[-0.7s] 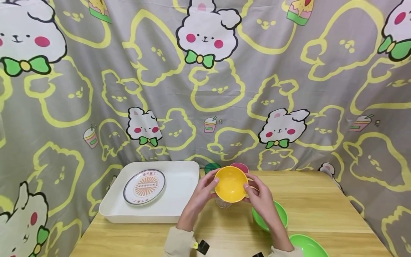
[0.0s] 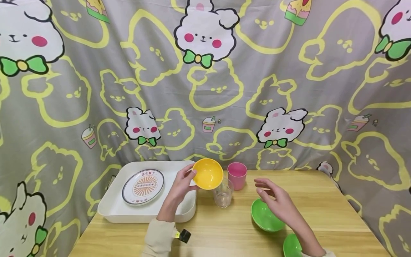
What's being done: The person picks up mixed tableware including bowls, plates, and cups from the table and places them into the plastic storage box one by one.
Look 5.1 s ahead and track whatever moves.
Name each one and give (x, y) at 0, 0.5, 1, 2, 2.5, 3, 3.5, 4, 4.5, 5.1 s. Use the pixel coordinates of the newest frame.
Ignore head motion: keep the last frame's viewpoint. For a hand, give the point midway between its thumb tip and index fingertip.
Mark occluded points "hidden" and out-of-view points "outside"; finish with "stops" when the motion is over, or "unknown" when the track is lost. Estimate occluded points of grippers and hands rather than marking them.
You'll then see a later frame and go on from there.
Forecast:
yellow plastic bowl: (207, 174) (187, 170) (181, 173) (182, 176) (180, 179) stops
green plastic bowl: (294, 247) (294, 247) (294, 247) (306, 248) (316, 243) (319, 219) (309, 195) (292, 183) (274, 180) (251, 182)
left hand: (197, 168) (177, 165) (173, 168) (173, 171) (168, 167) (164, 165) (169, 160) (180, 160) (190, 161) (207, 166)
right hand: (257, 185) (267, 201) (289, 222) (301, 243) (315, 229) (326, 205) (322, 185) (307, 177) (290, 175) (265, 175)

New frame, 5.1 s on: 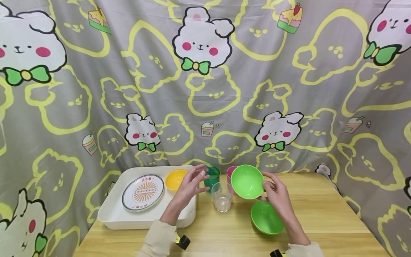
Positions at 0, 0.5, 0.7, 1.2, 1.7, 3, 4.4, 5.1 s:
green plastic bowl: (248, 182) (233, 186) (234, 186) (234, 187) (231, 189) (190, 173) (180, 179) (179, 180)
left hand: (206, 170) (217, 176) (221, 177) (222, 179) (219, 180) (176, 169) (166, 179) (164, 177)
right hand: (263, 177) (248, 181) (248, 181) (247, 182) (243, 182) (262, 207) (274, 209) (280, 207)

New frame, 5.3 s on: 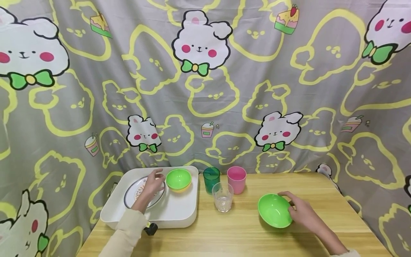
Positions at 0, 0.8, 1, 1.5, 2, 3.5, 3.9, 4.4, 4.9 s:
green plastic bowl: (275, 211) (280, 193) (277, 190) (273, 185) (260, 184) (226, 188) (211, 179) (187, 168) (177, 173)
left hand: (163, 174) (169, 170) (174, 170) (188, 169) (201, 171) (214, 181) (200, 175) (176, 164) (167, 168)
right hand: (285, 203) (294, 188) (293, 186) (289, 183) (276, 182) (240, 183) (237, 185) (237, 191) (232, 195)

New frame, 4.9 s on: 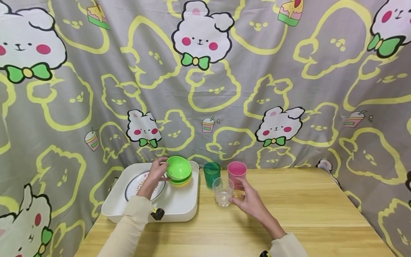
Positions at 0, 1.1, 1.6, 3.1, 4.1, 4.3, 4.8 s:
clear cup: (223, 192) (222, 190) (221, 192) (231, 172) (225, 173) (223, 174) (218, 177)
left hand: (167, 163) (168, 171) (168, 173) (191, 160) (220, 174) (219, 173) (216, 175)
right hand: (232, 190) (226, 190) (226, 191) (239, 170) (233, 174) (230, 175) (225, 177)

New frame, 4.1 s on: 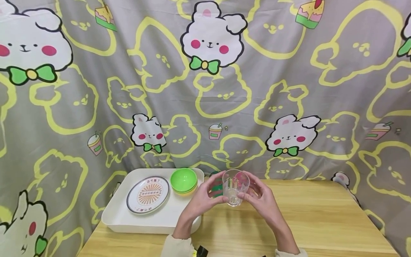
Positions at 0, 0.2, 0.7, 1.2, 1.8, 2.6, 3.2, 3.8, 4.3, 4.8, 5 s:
clear cup: (235, 188) (232, 189) (229, 192) (212, 191) (195, 198) (201, 206) (192, 210) (190, 212) (188, 216) stops
pink plastic cup: (242, 180) (242, 180) (242, 180) (242, 180) (242, 180) (248, 186) (247, 186) (250, 188) (260, 188) (258, 187) (256, 187)
left hand: (228, 186) (226, 185) (223, 187) (201, 181) (187, 186) (181, 195) (178, 204) (176, 201) (174, 185) (189, 180) (198, 179)
right hand: (242, 185) (239, 187) (234, 189) (243, 182) (249, 178) (248, 180) (247, 182) (250, 183) (261, 184) stops

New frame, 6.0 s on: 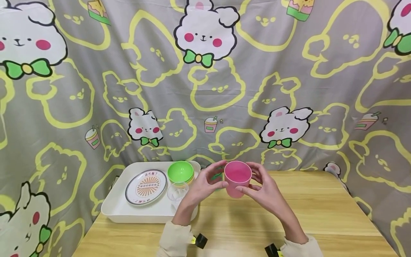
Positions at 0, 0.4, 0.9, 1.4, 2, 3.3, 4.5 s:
pink plastic cup: (238, 179) (230, 186) (220, 189) (193, 179) (173, 181) (177, 188) (173, 186)
dark green translucent cup: (215, 176) (215, 176) (215, 176) (215, 176) (215, 176) (218, 177) (238, 173)
left hand: (228, 172) (227, 179) (219, 181) (190, 172) (169, 176) (172, 183) (203, 165)
right hand: (242, 177) (234, 184) (226, 183) (225, 176) (219, 173) (219, 176) (243, 171)

